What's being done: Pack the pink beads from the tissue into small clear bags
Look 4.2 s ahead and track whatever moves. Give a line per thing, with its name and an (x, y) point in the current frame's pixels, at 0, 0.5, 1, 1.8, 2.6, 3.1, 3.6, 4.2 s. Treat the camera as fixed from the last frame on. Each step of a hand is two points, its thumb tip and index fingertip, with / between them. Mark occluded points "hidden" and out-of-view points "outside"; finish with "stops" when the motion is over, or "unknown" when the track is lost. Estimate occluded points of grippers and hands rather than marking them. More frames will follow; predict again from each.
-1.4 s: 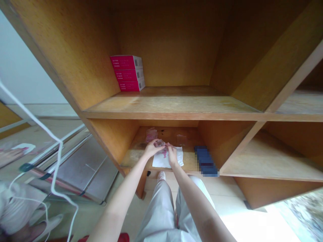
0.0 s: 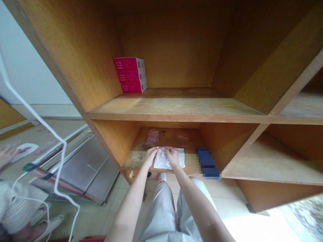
small clear zip bag: (161, 155) (161, 155) (161, 155) (160, 156) (159, 152) (159, 151) (172, 140) (183, 140)
left hand: (160, 149)/(160, 150) (161, 151)/(161, 151) (161, 151)/(161, 151) (158, 149)/(159, 148) (153, 146)/(155, 147) (154, 146)/(157, 146) (155, 151)/(157, 149) (156, 152)/(158, 150)
right hand: (166, 149)/(164, 149) (164, 150)/(162, 150) (163, 151)/(162, 151) (165, 148)/(162, 150) (168, 147)/(165, 148) (167, 147)/(163, 149) (181, 139)/(177, 139) (185, 138)/(185, 139)

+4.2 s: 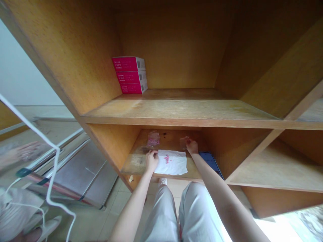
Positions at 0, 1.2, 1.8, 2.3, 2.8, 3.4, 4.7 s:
small clear zip bag: hidden hidden (154, 138) (154, 138) (155, 137) (150, 140) (161, 158)
left hand: (157, 156)/(159, 154) (156, 156)/(159, 154) (154, 150)/(157, 147) (156, 140)/(154, 139) (157, 139)/(155, 140) (149, 134)/(151, 133) (155, 155)/(154, 153)
right hand: (187, 140)/(187, 142) (179, 151)/(176, 149) (177, 151)/(175, 148) (178, 151)/(176, 148) (178, 151)/(176, 148) (178, 151)/(176, 148) (165, 154)/(165, 157)

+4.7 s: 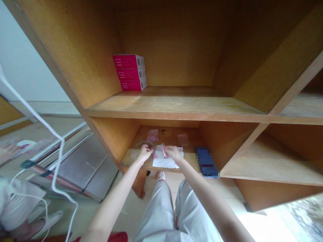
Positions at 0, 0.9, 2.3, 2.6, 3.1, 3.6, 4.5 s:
left hand: (153, 149)/(152, 148) (157, 151)/(157, 154) (154, 151)/(155, 154) (153, 150)/(151, 154) (153, 151)/(155, 150) (159, 158)/(158, 146) (158, 158)/(157, 149)
right hand: (163, 149)/(163, 151) (158, 152)/(157, 154) (158, 153)/(157, 151) (162, 152)/(157, 153) (157, 152)/(155, 156) (157, 154)/(154, 152) (174, 143)/(170, 143)

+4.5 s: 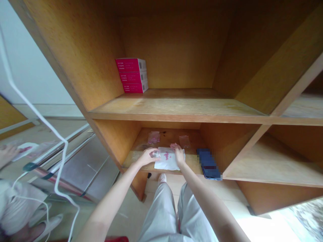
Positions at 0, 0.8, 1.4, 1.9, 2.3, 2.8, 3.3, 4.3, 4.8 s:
small clear zip bag: (156, 155) (164, 153) (167, 153) (166, 153) (166, 152) (166, 152) (166, 151) (163, 145) (163, 146)
left hand: (160, 160)/(159, 151) (166, 160)/(165, 152) (167, 161)/(166, 152) (164, 161)/(168, 151) (164, 161)/(168, 151) (163, 160)/(166, 151) (163, 160)/(166, 151) (165, 153)/(165, 145) (168, 150)/(165, 143)
right hand: (176, 145)/(171, 145) (171, 147)/(165, 147) (172, 147)/(166, 147) (173, 147)/(167, 146) (172, 147)/(167, 146) (172, 148)/(167, 146) (172, 148)/(167, 146) (173, 147)/(168, 146) (170, 149)/(168, 149)

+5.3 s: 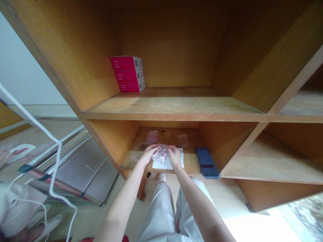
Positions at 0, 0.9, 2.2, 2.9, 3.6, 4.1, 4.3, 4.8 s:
right hand: (169, 148)/(167, 148) (164, 151)/(163, 150) (164, 150)/(163, 150) (165, 149)/(165, 152) (163, 151)/(161, 151) stops

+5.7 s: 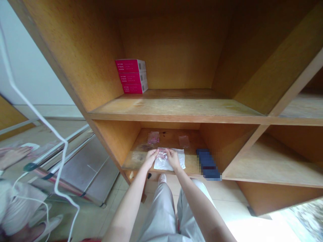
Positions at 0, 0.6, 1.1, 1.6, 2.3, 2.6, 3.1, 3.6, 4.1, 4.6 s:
small clear zip bag: (163, 155) (161, 151) (165, 146) (184, 140) stops
left hand: (160, 150)/(163, 152) (158, 148)/(160, 150) (156, 148)/(159, 146) (157, 150)/(159, 148) (158, 150)/(159, 149) (158, 150)/(160, 149) (157, 150)/(159, 149) (157, 150)/(159, 148) (158, 139)/(157, 136) (155, 138)/(155, 138)
right hand: (167, 150)/(163, 152) (167, 150)/(166, 150) (171, 147)/(170, 145) (186, 138)/(188, 137) (182, 141)/(185, 139) (181, 139)/(182, 136) (176, 148)/(174, 145) stops

